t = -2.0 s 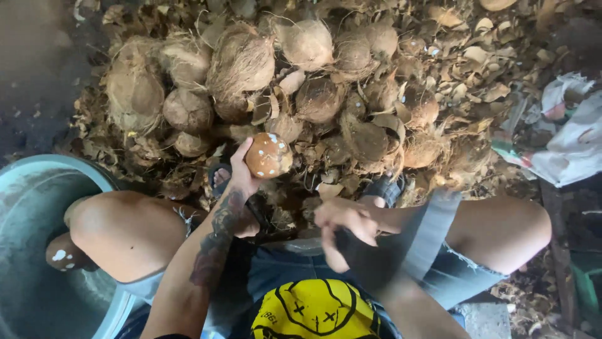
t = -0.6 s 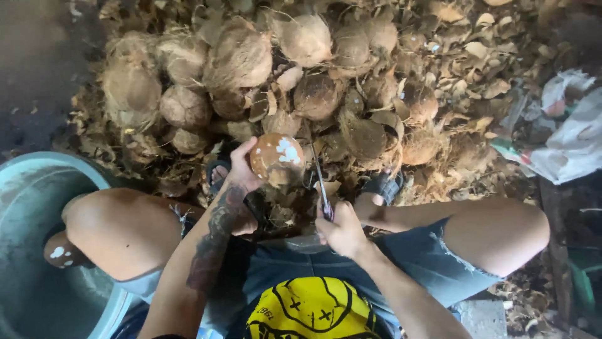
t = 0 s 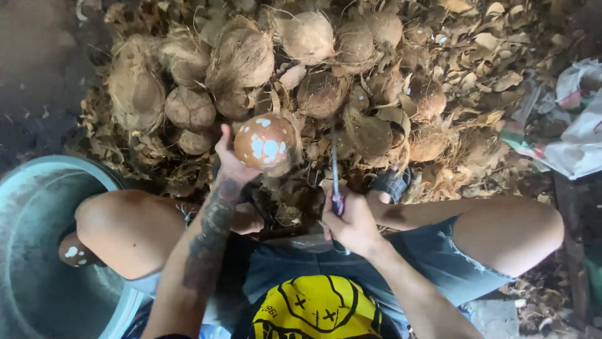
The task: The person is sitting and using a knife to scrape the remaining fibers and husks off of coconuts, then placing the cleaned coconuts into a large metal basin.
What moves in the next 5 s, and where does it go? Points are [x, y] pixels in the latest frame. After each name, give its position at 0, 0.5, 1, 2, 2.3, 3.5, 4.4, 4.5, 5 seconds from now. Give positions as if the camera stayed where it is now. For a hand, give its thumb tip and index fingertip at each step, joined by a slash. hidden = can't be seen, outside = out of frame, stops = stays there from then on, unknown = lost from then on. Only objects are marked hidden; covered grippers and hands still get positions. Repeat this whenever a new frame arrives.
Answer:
shelled brown coconut with white patches: [264, 143] [271, 151] [280, 164] [269, 147] [275, 153] [272, 158] [270, 144] [276, 149] [274, 144]
curved machete knife: [335, 174] [327, 187] [324, 197] [405, 204] [309, 183] [309, 188] [314, 176] [329, 162] [318, 177]
left hand: [230, 128]/[267, 117] [249, 135]/[266, 131] [271, 152]/[278, 141] [245, 131]/[267, 131] [263, 135]/[274, 138] [255, 134]/[269, 134] [238, 125]/[270, 125] [250, 129]/[271, 128] [247, 125]/[272, 123]
right hand: [326, 222]/[328, 231] [327, 225]/[327, 232] [326, 224]/[334, 239] [330, 219]/[356, 196] [315, 226]/[320, 237] [317, 233]/[320, 239] [305, 211]/[305, 212] [318, 207]/[317, 209] [319, 211]/[323, 214]

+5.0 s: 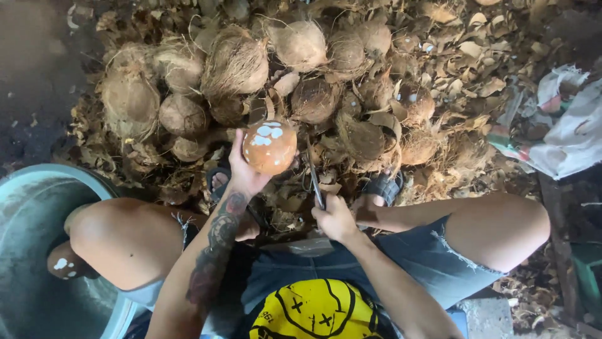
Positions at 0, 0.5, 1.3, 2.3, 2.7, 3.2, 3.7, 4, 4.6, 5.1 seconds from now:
shelled brown coconut with white patches: [270, 147] [278, 165] [278, 161] [279, 157] [275, 160] [279, 151] [272, 142] [275, 151] stops
curved machete knife: [314, 179] [314, 190] [321, 189] [300, 195] [337, 161] [311, 169] [309, 168] [323, 175] [306, 180] [343, 121]
left hand: [243, 128]/[268, 126] [268, 142]/[277, 139] [260, 132]/[280, 139] [257, 132]/[279, 139] [248, 134]/[270, 135] [262, 130]/[275, 134] [248, 122]/[271, 127] [251, 130]/[270, 132] [254, 124]/[274, 126] [256, 131]/[271, 135]
right hand: [315, 212]/[319, 216] [316, 214]/[318, 215] [319, 213]/[316, 204] [310, 213]/[313, 204] [331, 195]/[330, 198] [316, 206]/[320, 204] [314, 205]/[316, 204] [318, 199]/[315, 203] [310, 211]/[315, 209] [322, 158]/[330, 156]

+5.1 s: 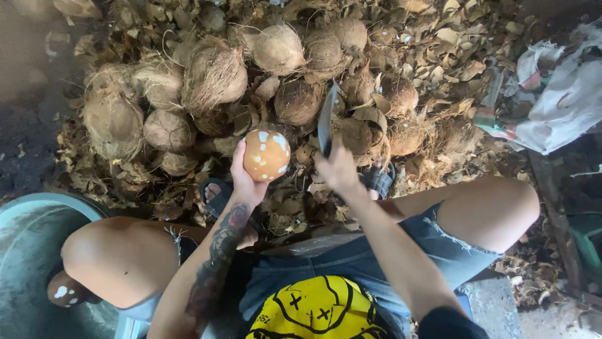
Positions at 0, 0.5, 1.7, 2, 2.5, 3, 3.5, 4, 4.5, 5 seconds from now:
shelled brown coconut with white patches: [265, 155] [264, 152] [39, 183] [24, 278] [103, 247] [97, 249] hidden hidden hidden hidden
curved machete knife: [326, 121] [347, 80] hidden hidden hidden hidden hidden [332, 113] [332, 113] [340, 100]
fibrous tan coconut: [261, 143] [261, 143] [261, 143] [261, 143] [261, 143] [261, 143] [261, 143] [261, 143] [261, 143] [271, 186]
left hand: [241, 140]/[257, 142] [246, 140]/[252, 137] outside outside [111, 312]/[115, 312] [72, 312]/[59, 308] [61, 196]/[55, 191] [259, 173]/[247, 166] [277, 182]/[249, 153] [275, 179]/[263, 170]
right hand: [310, 159]/[318, 156] [342, 114]/[350, 103] [49, 174]/[32, 122] [32, 295]/outside [133, 254]/[98, 246] [96, 241]/[84, 235] [146, 88]/[154, 96] [345, 142]/[350, 130] [346, 135]/[359, 117] [350, 133]/[352, 130]

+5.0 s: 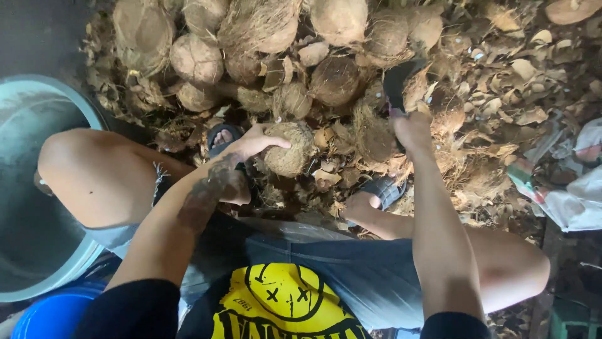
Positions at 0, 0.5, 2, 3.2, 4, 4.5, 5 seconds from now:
curved machete knife: [395, 87] [390, 131] [304, 176] [376, 77] stops
fibrous tan coconut: [288, 149] [271, 127] [264, 107] [300, 156] [300, 174] [306, 148] [299, 109]
tuft of coconut husk fiber: hidden hidden hidden hidden [350, 135] [407, 80] hidden
left hand: [294, 143]/[285, 130] [243, 106]/[261, 105] [232, 84]/[254, 85] [287, 115]/[297, 125] [305, 185]/[325, 148] [308, 172]/[325, 104] [276, 80]/[303, 86]
right hand: [389, 127]/[391, 124] [354, 185]/[351, 184] [306, 197]/[308, 207] [299, 115]/[295, 120] [393, 94]/[344, 114] [478, 102]/[448, 87] [303, 168]/[320, 124]

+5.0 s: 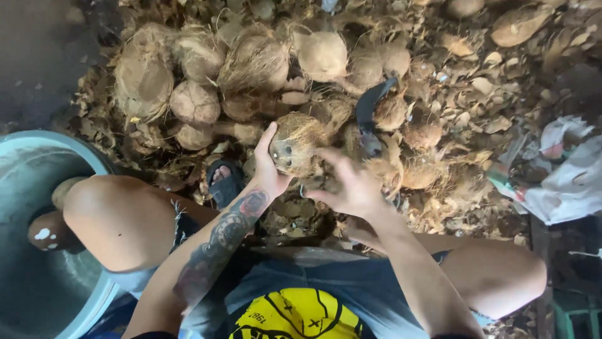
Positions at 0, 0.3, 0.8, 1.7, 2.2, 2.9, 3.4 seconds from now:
fibrous tan coconut: [298, 144] [298, 153] [297, 152] [296, 152] [297, 159] [291, 170] [268, 163]
left hand: [277, 121]/[299, 123] [285, 133]/[292, 119] [283, 136]/[300, 134] [269, 131]/[295, 137] [274, 136]/[305, 145] [265, 152]/[295, 142] [261, 139]/[272, 141]
right hand: [308, 197]/[320, 155] [319, 184]/[314, 183] [478, 122]/[478, 116] [343, 123]/[337, 126] [314, 159]/[323, 164] [442, 154]/[449, 144] [361, 131]/[378, 129]

